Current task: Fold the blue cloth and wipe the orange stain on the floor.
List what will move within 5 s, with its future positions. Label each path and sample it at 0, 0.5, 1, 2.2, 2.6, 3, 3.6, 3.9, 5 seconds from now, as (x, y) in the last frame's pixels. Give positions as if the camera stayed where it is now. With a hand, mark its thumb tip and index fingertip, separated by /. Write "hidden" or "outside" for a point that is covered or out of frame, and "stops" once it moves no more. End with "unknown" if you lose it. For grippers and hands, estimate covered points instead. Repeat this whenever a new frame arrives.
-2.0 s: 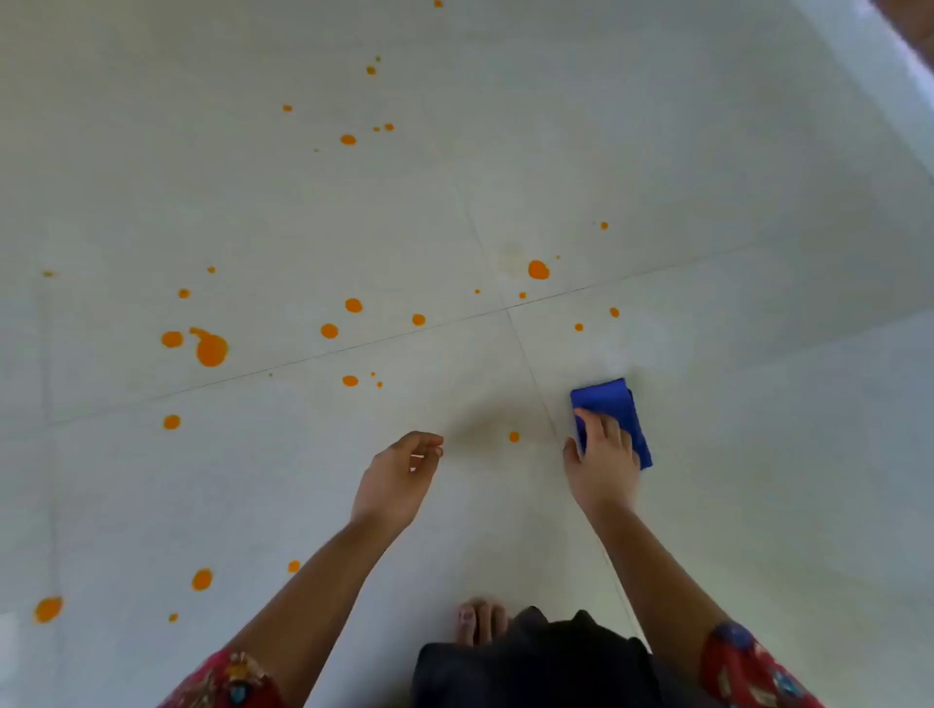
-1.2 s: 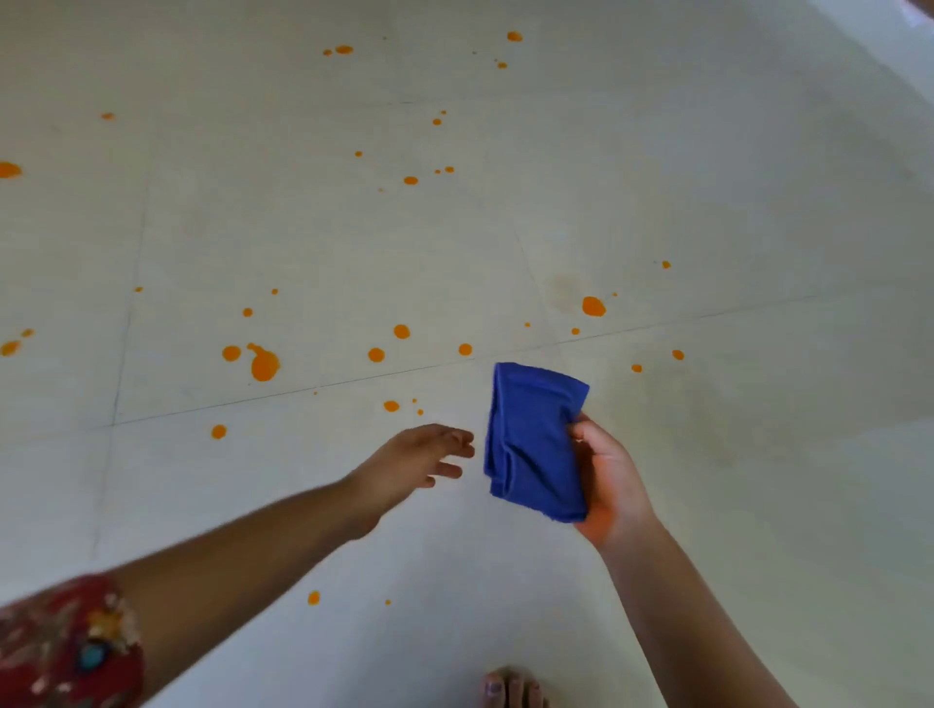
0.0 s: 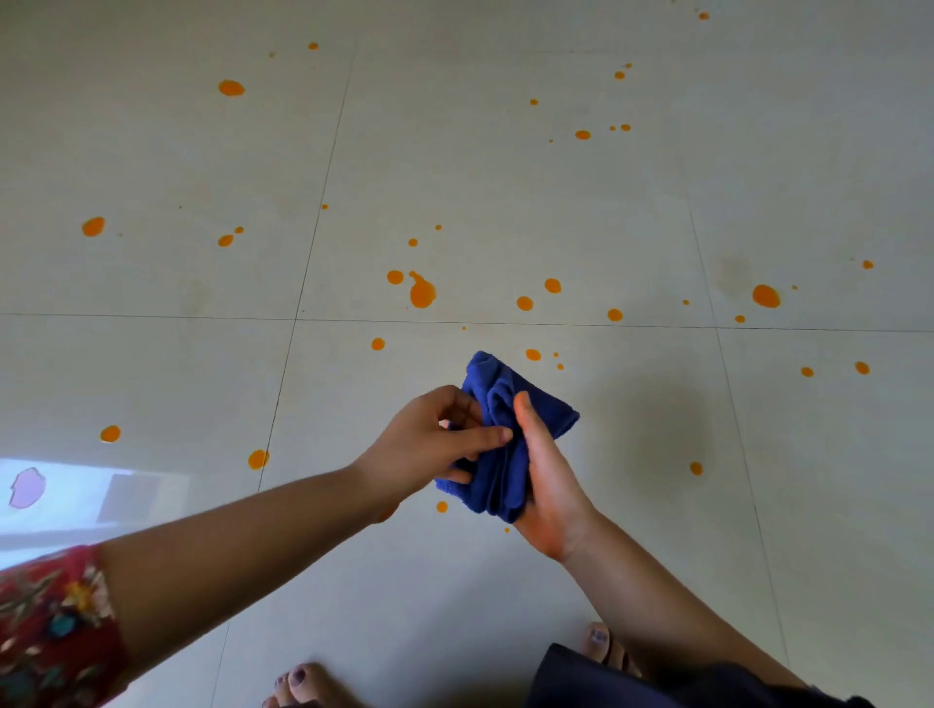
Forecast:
blue cloth: (505, 434) (497, 399) (548, 444) (703, 562) (723, 527) (691, 465) (576, 530) (491, 502) (415, 497)
left hand: (510, 429)/(494, 421) (474, 364)/(492, 372) (359, 514)/(372, 502) (529, 527)/(532, 427) (535, 521)/(537, 422) (513, 505)/(529, 418) (331, 572)/(263, 486) (324, 579)/(243, 511) (264, 543)/(246, 509)
right hand: (515, 393)/(460, 398) (569, 363)/(513, 359) (553, 423)/(544, 400) (676, 539)/(679, 501) (693, 504)/(691, 469) (664, 449)/(659, 414) (555, 551)/(520, 517) (475, 515)/(445, 493) (406, 518)/(381, 505)

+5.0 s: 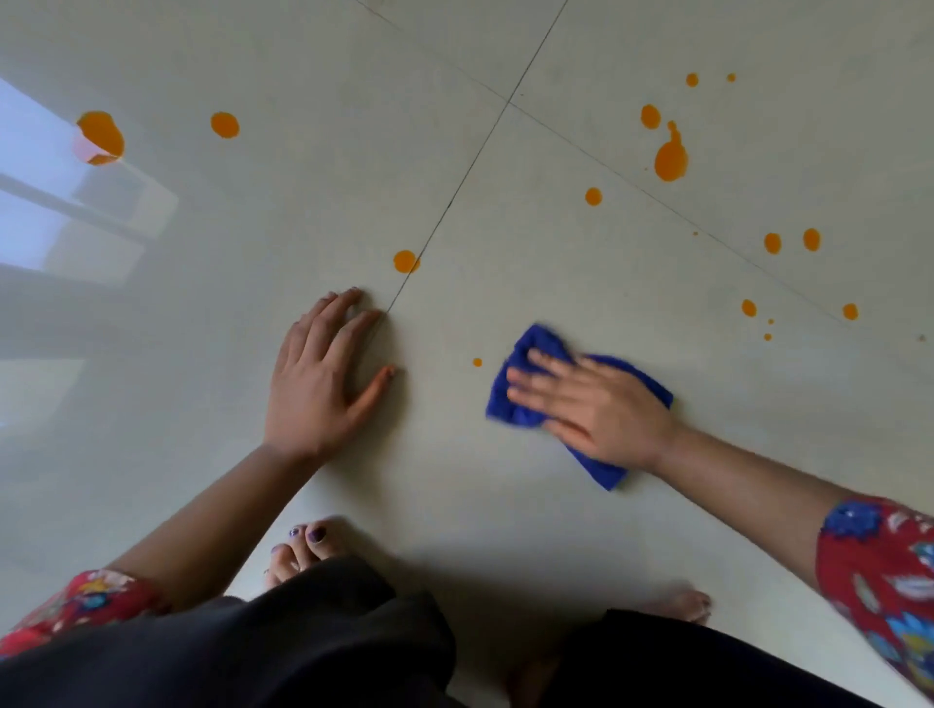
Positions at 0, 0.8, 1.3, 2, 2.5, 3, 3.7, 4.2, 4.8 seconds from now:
blue cloth: (576, 403) (471, 295) (458, 341) (365, 204) (330, 201) (342, 159) (166, 159) (179, 200) (212, 23)
left hand: (389, 364)/(372, 315) (303, 305)/(279, 249) (290, 312)/(279, 257) (56, 242)/outside (47, 233)/outside (46, 231)/outside (33, 255)/outside (45, 245)/outside (51, 232)/(5, 179)
right hand: (543, 413)/(514, 384) (425, 297)/(419, 250) (405, 349)/(404, 289) (314, 194)/(314, 152) (285, 207)/(267, 161) (292, 134)/(299, 100) (103, 172)/(78, 125) (129, 220)/(93, 178) (146, 9)/outside

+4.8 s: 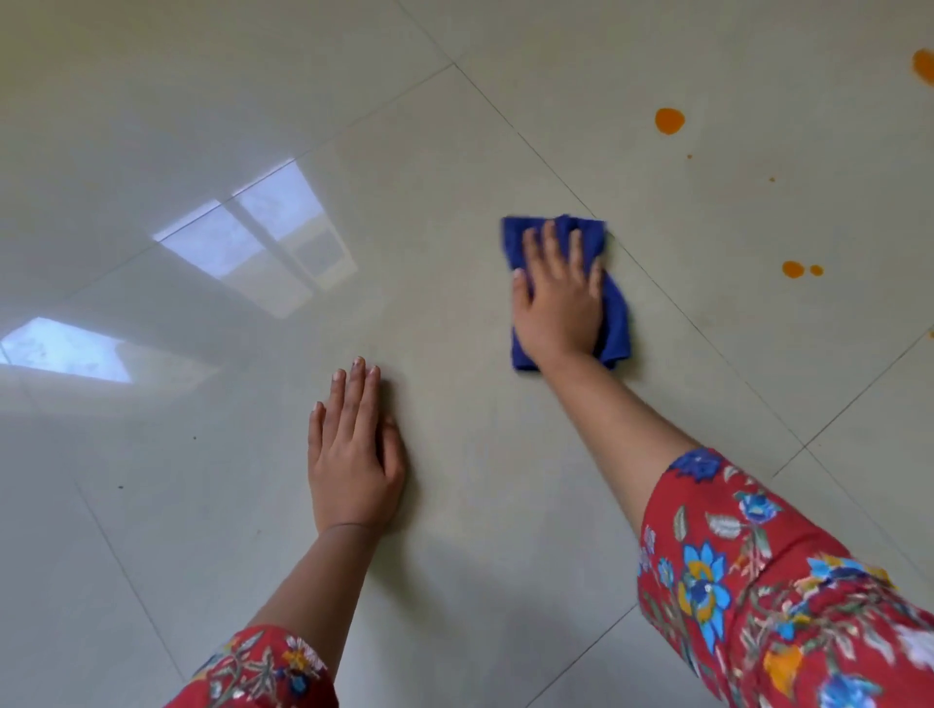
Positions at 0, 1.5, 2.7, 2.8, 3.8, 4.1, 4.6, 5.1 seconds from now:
blue cloth: (563, 292) (841, 619) (864, 585) (870, 684) outside outside outside outside
left hand: (381, 423)/(369, 370) (783, 558)/(743, 468) (770, 554)/(746, 474) (770, 554)/(746, 471) outside/(911, 593) outside/(915, 593) (912, 697)/(906, 595) (933, 645)/outside
right hand: (523, 274)/(534, 237) (787, 593)/(786, 531) (822, 570)/(814, 509) (820, 669)/(812, 601) outside outside outside outside

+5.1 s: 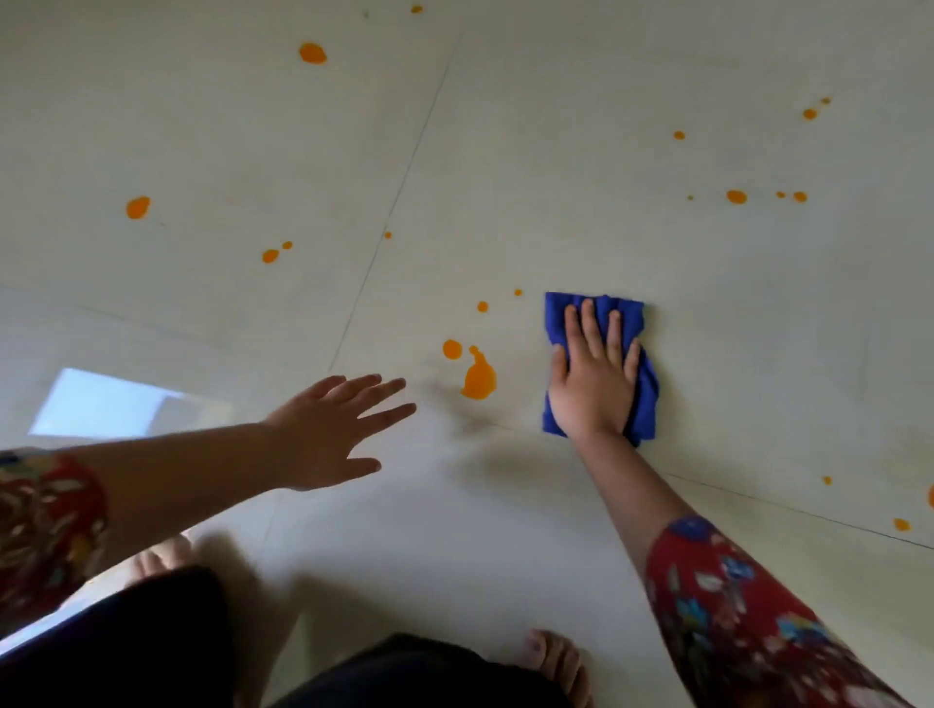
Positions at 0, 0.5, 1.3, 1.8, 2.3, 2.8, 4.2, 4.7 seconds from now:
blue cloth: (598, 366) (585, 355) (546, 348) (451, 348) (431, 428) (449, 350) (345, 266) (316, 233)
left hand: (386, 462)/(419, 391) (366, 407)/(389, 335) (351, 377)/(362, 312) (352, 380)/(361, 314) (351, 382)/(359, 314) (285, 317)/(289, 275) (228, 289)/(207, 246) (118, 248)/(91, 220)
right hand: (559, 351)/(572, 318) (543, 335)/(557, 299) (514, 322)/(536, 293) (420, 332)/(438, 299) (408, 415)/(424, 374) (426, 320)/(463, 298) (323, 284)/(303, 258) (285, 240)/(280, 213)

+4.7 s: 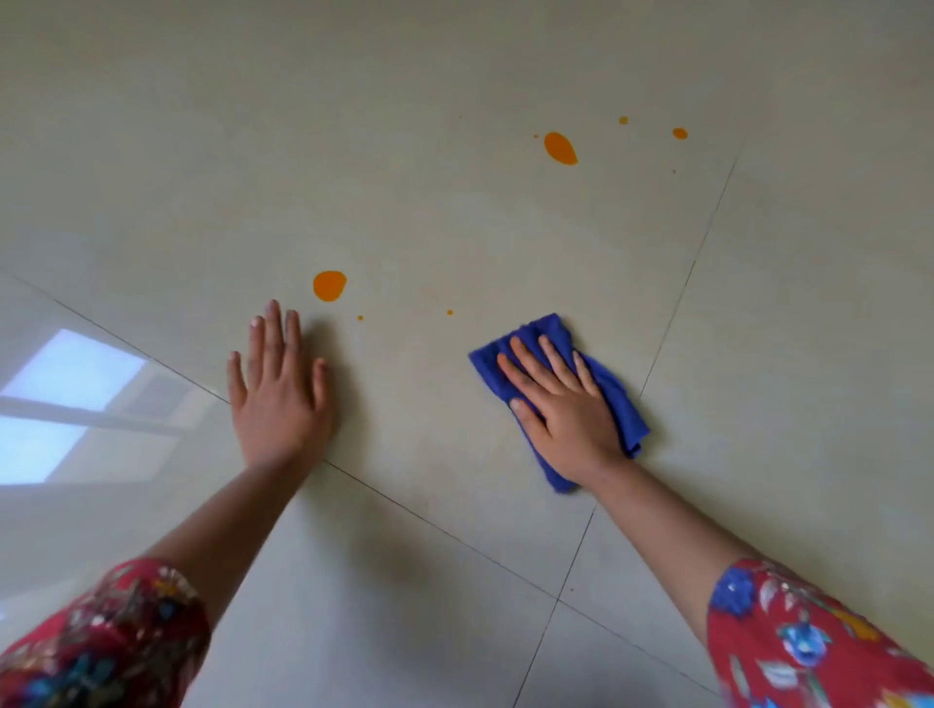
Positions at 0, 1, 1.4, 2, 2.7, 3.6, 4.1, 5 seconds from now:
blue cloth: (559, 400) (426, 377) (366, 277) (459, 251) (442, 304) (504, 407) (692, 502) (933, 692)
left hand: (315, 363)/(285, 315) (294, 353)/(261, 319) (286, 364)/(257, 317) (286, 370)/(256, 321) (286, 371)/(250, 321) (286, 363)/(262, 316) (582, 484)/(581, 392) (812, 588)/(799, 497)
right hand: (518, 397)/(509, 355) (388, 393)/(358, 355) (328, 281)/(320, 255) (418, 240)/(431, 206) (401, 303)/(400, 264) (465, 422)/(448, 377) (661, 524)/(627, 479) (887, 693)/(854, 630)

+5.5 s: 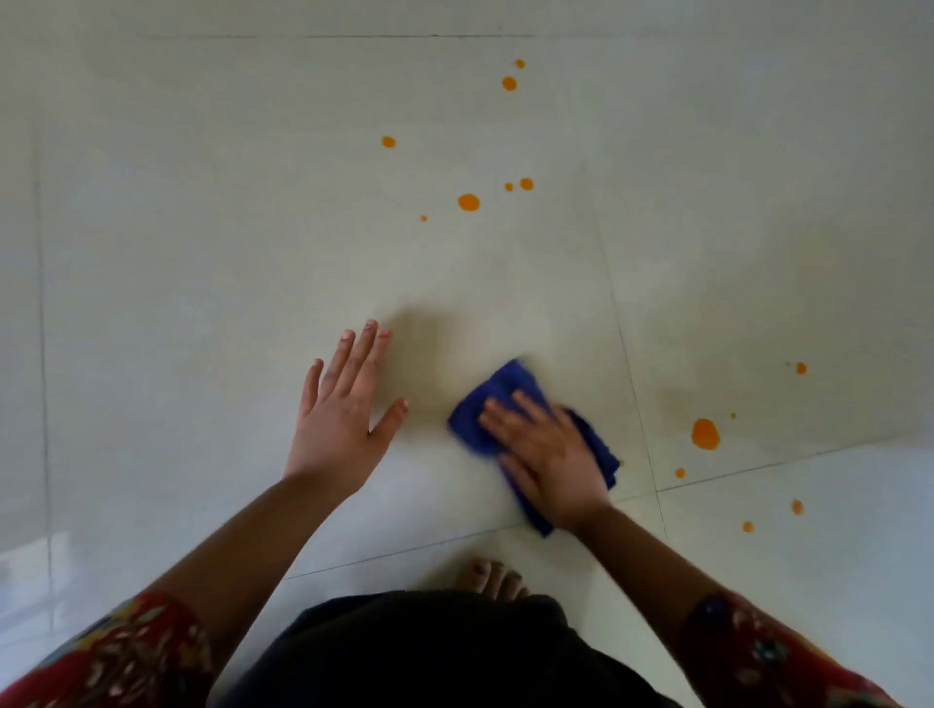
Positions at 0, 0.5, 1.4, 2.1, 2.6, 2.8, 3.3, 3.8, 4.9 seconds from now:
blue cloth: (533, 444) (620, 465) (678, 544) (693, 619) (755, 550) (809, 441) (773, 485) (777, 530) (836, 474)
left hand: (401, 394)/(382, 327) (497, 426)/(501, 358) (534, 471)/(534, 389) (532, 470)/(532, 390) (569, 453)/(584, 386) stops
right hand: (502, 449)/(486, 409) (589, 443)/(600, 403) (651, 511)/(673, 475) (669, 586)/(693, 546) (749, 517)/(775, 494) (820, 416)/(845, 404) (773, 461)/(790, 445) (771, 504)/(801, 499) (827, 447)/(866, 443)

